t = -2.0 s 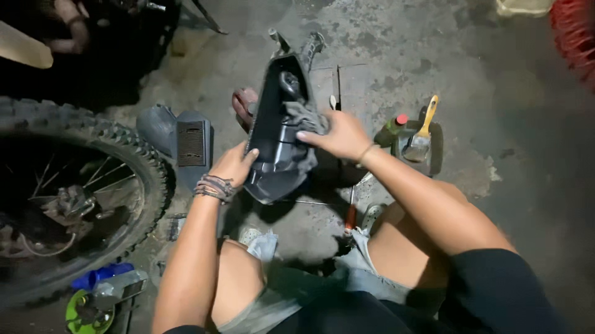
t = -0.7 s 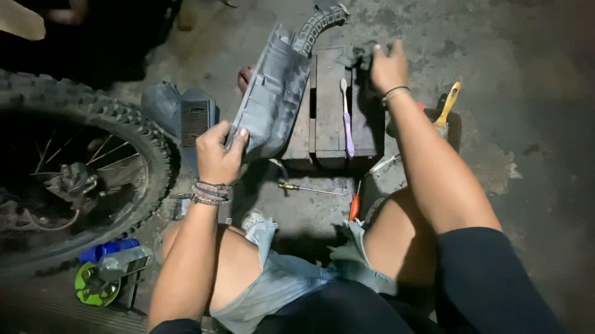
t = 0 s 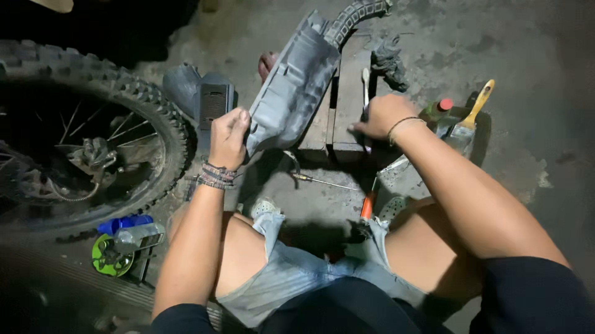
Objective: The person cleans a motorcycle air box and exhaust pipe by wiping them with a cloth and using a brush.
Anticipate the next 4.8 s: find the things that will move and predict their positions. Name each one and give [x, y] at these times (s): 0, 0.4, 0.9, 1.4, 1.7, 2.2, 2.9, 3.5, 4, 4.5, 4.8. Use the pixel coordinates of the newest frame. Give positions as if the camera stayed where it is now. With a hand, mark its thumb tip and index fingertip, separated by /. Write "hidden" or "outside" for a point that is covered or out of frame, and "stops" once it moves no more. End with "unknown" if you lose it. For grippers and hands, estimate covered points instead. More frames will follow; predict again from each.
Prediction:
gray motorcycle air box: [294, 85] [290, 87] [287, 86] [285, 82] [287, 80] [286, 80] [282, 80] [286, 81] [282, 80] stops
purple and white toothbrush: [366, 104] [366, 86] [373, 89] [379, 87] [324, 90] [319, 69] [298, 100] [335, 77] [304, 121] [294, 118] [285, 134]
left hand: [244, 111]/[243, 134] [241, 110]/[239, 130] [243, 112]/[240, 129] [242, 108]/[240, 129] [243, 110]/[241, 130] [240, 111]/[238, 131] [217, 115]/[238, 134] [236, 106]/[235, 132] [218, 108]/[227, 135] [210, 112]/[239, 131] [206, 109]/[242, 130]
right hand: [354, 127]/[377, 118] [369, 105]/[373, 107] [378, 105]/[377, 99] [384, 107]/[392, 94] [340, 109]/[329, 92] [336, 92]/[314, 66] [315, 118]/[286, 95] [343, 89]/[326, 79] [329, 136]/[302, 117] [316, 144]/[287, 120] [306, 145]/[275, 133]

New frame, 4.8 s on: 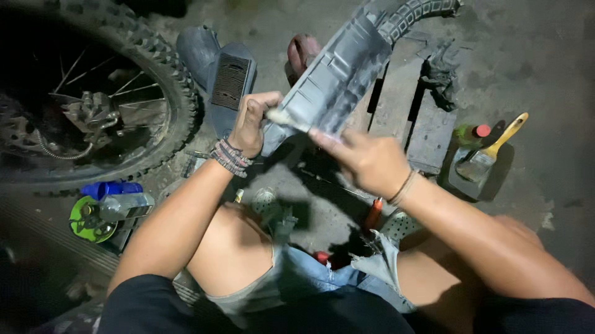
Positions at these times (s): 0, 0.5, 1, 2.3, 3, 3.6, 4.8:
gray motorcycle air box: [337, 76] [331, 79] [342, 76] [326, 84] [333, 97] [367, 72] [337, 63]
purple and white toothbrush: [313, 132] [365, 61] [389, 23] [317, 110] [341, 124] [439, 81] [344, 140]
left hand: [249, 94]/[277, 123] [262, 108]/[263, 120] [282, 105]/[263, 124] [232, 91]/[291, 109] [303, 98]/[291, 120] [321, 48]/[332, 62] [279, 56]/[295, 58]
right hand: [343, 152]/[314, 133] [383, 99]/[368, 63] [404, 56]/[389, 24] [349, 122]/[320, 111] [368, 144]/[340, 121] [440, 122]/[443, 79] [366, 164]/[348, 143]

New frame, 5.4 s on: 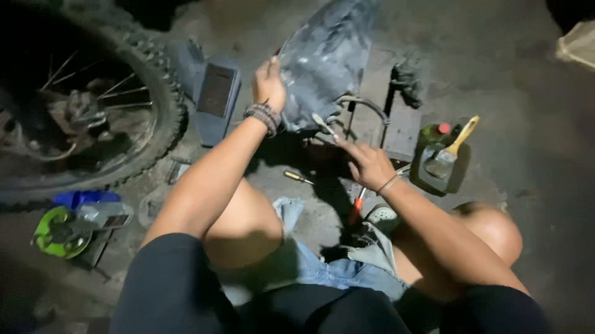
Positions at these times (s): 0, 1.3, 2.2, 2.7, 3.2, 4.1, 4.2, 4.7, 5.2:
gray motorcycle air box: [325, 60] [361, 44] [349, 54] [352, 56] [326, 68] [327, 92] [327, 91] [317, 91] [323, 85]
purple and white toothbrush: [335, 136] [347, 83] [331, 89] [344, 92] [335, 129] [375, 165] [378, 160] [372, 140] [379, 137]
left hand: [274, 58]/[285, 68] [311, 53]/[320, 63] [297, 51]/[286, 50] [299, 39]/[289, 47] [278, 66]/[284, 71] [292, 127]/[303, 139] [296, 125]/[304, 137] [319, 120]/[301, 94] [328, 118]/[328, 79]
right hand: [352, 163]/[336, 140] [382, 106]/[351, 86] [347, 117]/[339, 113] [364, 130]/[346, 101] [346, 160]/[336, 134] [372, 196]/[376, 169] [376, 193]/[378, 165] [370, 175]/[370, 149] [375, 170]/[380, 139]

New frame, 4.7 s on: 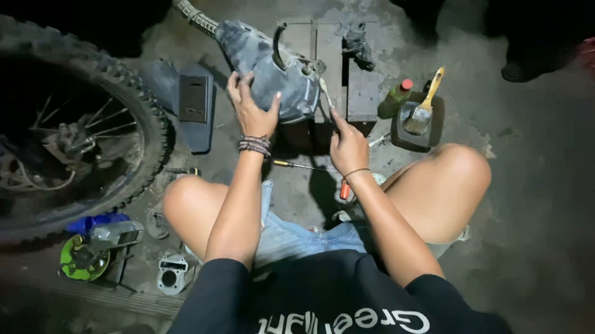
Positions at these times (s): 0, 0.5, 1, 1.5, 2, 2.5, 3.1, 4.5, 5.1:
gray motorcycle air box: [268, 69] [273, 63] [277, 62] [273, 64] [274, 61] [273, 58] [272, 60] [278, 61] [278, 61]
purple and white toothbrush: [330, 104] [336, 99] [332, 85] [336, 99] [332, 94] [336, 96] [334, 103] [328, 127] [320, 135]
left hand: [277, 96]/[253, 75] [287, 93]/[275, 56] stops
right hand: [336, 136]/[331, 112] [340, 131]/[338, 102] [340, 112]/[330, 86] [347, 125]/[334, 103] [339, 122]/[339, 117] [338, 118]/[337, 104] [340, 121]/[334, 103] [328, 158]/[330, 127] [318, 163]/[322, 135]

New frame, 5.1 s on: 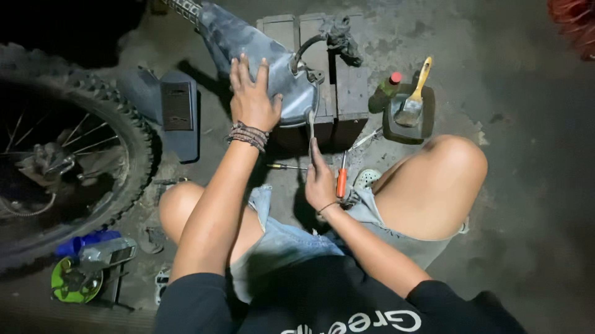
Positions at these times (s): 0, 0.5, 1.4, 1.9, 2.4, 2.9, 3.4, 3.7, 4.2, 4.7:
purple and white toothbrush: [312, 138] [300, 136] [312, 129] [318, 130] [314, 143] [316, 112] [299, 140] [320, 101] [308, 99] [316, 77]
left hand: [279, 97]/[264, 61] [279, 98]/[265, 62] [278, 100]/[264, 64] [279, 99]/[265, 63] [279, 96]/[264, 60] [263, 95]/[266, 62] [262, 98]/[264, 64] [263, 98]/[264, 64] [264, 99]/[264, 64] [264, 94]/[266, 59]
right hand: [312, 167]/[314, 138] [290, 142]/[313, 123] [300, 147]/[313, 121] [316, 152]/[318, 122] [315, 178]/[314, 140] [323, 144]/[313, 111] [314, 162]/[302, 138] [324, 120]/[321, 98] [312, 114]/[309, 93] [318, 84]/[309, 73]

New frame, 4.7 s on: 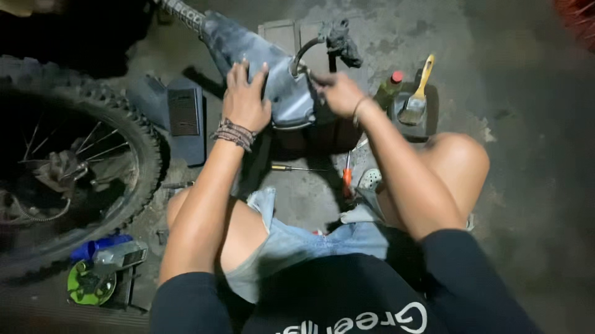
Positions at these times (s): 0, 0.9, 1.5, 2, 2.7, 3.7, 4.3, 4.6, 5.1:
gray motorcycle air box: [262, 71] [256, 66] [264, 67] [261, 61] [256, 56] [255, 53] [254, 51] [252, 52] [258, 56]
purple and white toothbrush: [315, 82] [319, 83] [328, 56] [325, 38] [305, 48] [316, 45] [311, 37] [308, 47] [313, 48]
left hand: [265, 100]/[265, 66] [307, 88]/[304, 36] [292, 98]/[304, 82] [294, 102]/[302, 84] [299, 101]/[305, 84] [300, 99]/[305, 84] [300, 100]/[306, 84] [301, 100]/[305, 83] [303, 107]/[307, 88]
right hand: [317, 88]/[308, 78] [317, 96]/[313, 86] [353, 70]/[341, 61] [330, 29]/[340, 24] [301, 46]/[323, 39] [316, 37]/[336, 25] [308, 35]/[320, 17] [305, 39]/[318, 29] [329, 63]/[328, 56]

